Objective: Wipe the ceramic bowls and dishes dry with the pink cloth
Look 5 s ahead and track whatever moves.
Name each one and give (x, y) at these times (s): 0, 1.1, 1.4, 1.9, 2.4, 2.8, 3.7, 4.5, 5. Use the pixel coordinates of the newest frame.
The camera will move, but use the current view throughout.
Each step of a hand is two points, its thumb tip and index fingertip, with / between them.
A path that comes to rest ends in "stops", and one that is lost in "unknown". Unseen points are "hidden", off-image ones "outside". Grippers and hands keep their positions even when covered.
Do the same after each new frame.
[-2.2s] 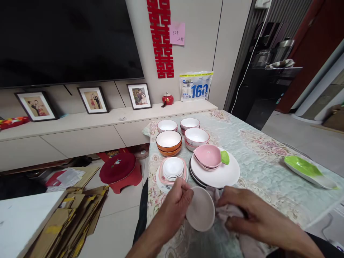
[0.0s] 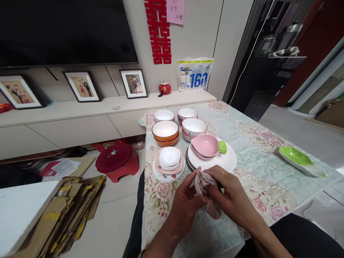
small white ceramic dish: (202, 186) (205, 190) (204, 189) (197, 183) stops
pink cloth: (207, 191) (216, 188) (204, 187) (228, 177) (207, 187) (210, 184) (211, 215) (210, 217) (214, 218)
left hand: (206, 200)/(201, 170) (203, 201)/(203, 171) (202, 197)/(201, 170) (190, 188)/(194, 167) (198, 192)/(197, 167) (193, 187)/(196, 169) (197, 193)/(193, 167) (194, 188)/(193, 167) (193, 185)/(199, 172)
right hand: (209, 184)/(201, 181) (217, 184)/(208, 179) (212, 188)/(199, 178) (228, 173)/(227, 163) (204, 185)/(198, 175) (207, 194)/(197, 194) (205, 200)/(196, 197) (205, 197)/(198, 199) (208, 198)/(201, 200)

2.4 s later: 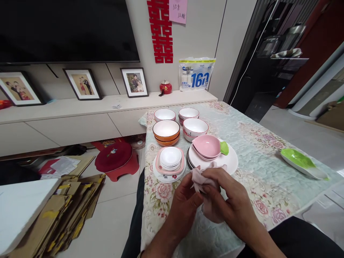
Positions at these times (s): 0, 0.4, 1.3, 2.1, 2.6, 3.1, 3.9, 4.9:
small white ceramic dish: (199, 184) (200, 187) (198, 183) (198, 184) (199, 185) (199, 189) (206, 189) (198, 188)
pink cloth: (210, 189) (213, 185) (213, 217) (212, 220) (216, 220) (217, 219) (227, 204) (206, 204)
left hand: (201, 194)/(199, 168) (196, 188)/(198, 170) (200, 195)/(195, 168) (196, 189)/(195, 168) (195, 186)/(201, 173) (187, 178)/(205, 181) (203, 195)/(200, 197) (204, 195)/(200, 194)
right hand: (207, 187)/(201, 177) (209, 196)/(199, 196) (207, 202)/(198, 199) (207, 199)/(200, 201) (211, 200)/(203, 202) (213, 201)/(202, 201) (218, 187)/(213, 180) (205, 186)/(197, 182)

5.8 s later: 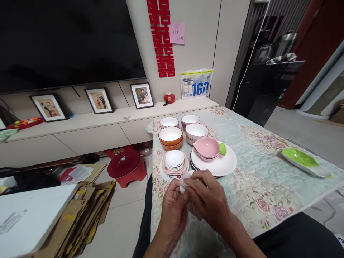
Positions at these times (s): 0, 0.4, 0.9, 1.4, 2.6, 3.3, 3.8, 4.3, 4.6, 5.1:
pink cloth: (193, 201) (199, 201) (195, 198) (191, 199) (196, 202) (194, 209) (203, 204) (210, 205) (196, 206) (197, 205)
left hand: (193, 190)/(187, 185) (188, 191)/(184, 184) (193, 192)/(191, 186) (192, 192)/(189, 184) (189, 189)/(186, 179) (187, 187)/(183, 178) (188, 193)/(187, 186) (188, 193)/(190, 189) (190, 195)/(191, 191) (190, 195)/(191, 193)
right hand: (192, 184)/(185, 180) (197, 173)/(191, 169) (192, 182)/(187, 180) (191, 180)/(186, 176) (196, 180)/(189, 181) (193, 183)/(187, 187) (200, 173)/(192, 169) (199, 176)/(192, 175) (192, 187)/(182, 183) (195, 182)/(187, 177)

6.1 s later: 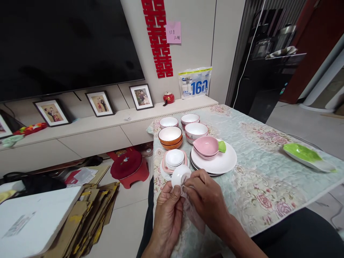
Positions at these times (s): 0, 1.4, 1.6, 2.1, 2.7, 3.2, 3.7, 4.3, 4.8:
small white ceramic dish: (181, 178) (188, 190) (185, 188) (185, 187) (188, 181) (184, 181) (190, 188) (188, 186) (187, 185)
pink cloth: (193, 209) (203, 204) (197, 208) (196, 205) (211, 209) (207, 212) (192, 191) (213, 225) (207, 220)
left hand: (183, 185)/(178, 177) (190, 192)/(191, 191) (190, 193)/(191, 194) (190, 192)/(189, 189) (183, 184)/(182, 177) (179, 180)/(183, 171) (184, 184)/(189, 177) (189, 193)/(185, 171) (192, 196)/(186, 171)
right hand: (190, 182)/(186, 188) (196, 178)/(188, 178) (192, 184)/(182, 181) (193, 180)/(184, 171) (196, 179)/(195, 179) (198, 184)/(190, 184) (194, 181)/(189, 184) (193, 190)/(191, 197) (195, 187)/(192, 195)

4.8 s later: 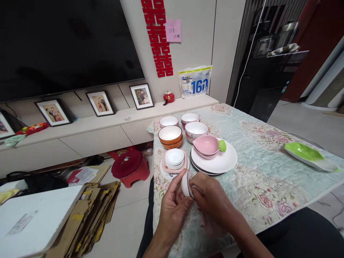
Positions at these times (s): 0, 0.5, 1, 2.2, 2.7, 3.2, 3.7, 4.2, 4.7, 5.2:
small white ceramic dish: (187, 185) (192, 192) (192, 195) (182, 184) (184, 184) (185, 183) (182, 181) (180, 184) (189, 185) (186, 183)
pink cloth: (207, 219) (202, 203) (204, 203) (193, 208) (194, 203) (199, 205) (195, 208) (203, 204) (195, 187) (207, 216)
left hand: (192, 196)/(185, 170) (192, 198)/(193, 176) (192, 201)/(189, 173) (179, 185)/(184, 180) (178, 186)/(186, 180) (180, 186)/(186, 179) (178, 181)/(180, 180) (180, 181)/(180, 175) (193, 194)/(189, 171) (190, 190)/(186, 170)
right hand: (195, 187)/(192, 194) (198, 182)/(188, 181) (197, 179)/(194, 185) (194, 179)/(191, 185) (195, 178)/(190, 181) (195, 178)/(192, 183) (192, 178)/(191, 187) (195, 178)/(192, 184) (196, 177)/(192, 183) (194, 188)/(192, 198)

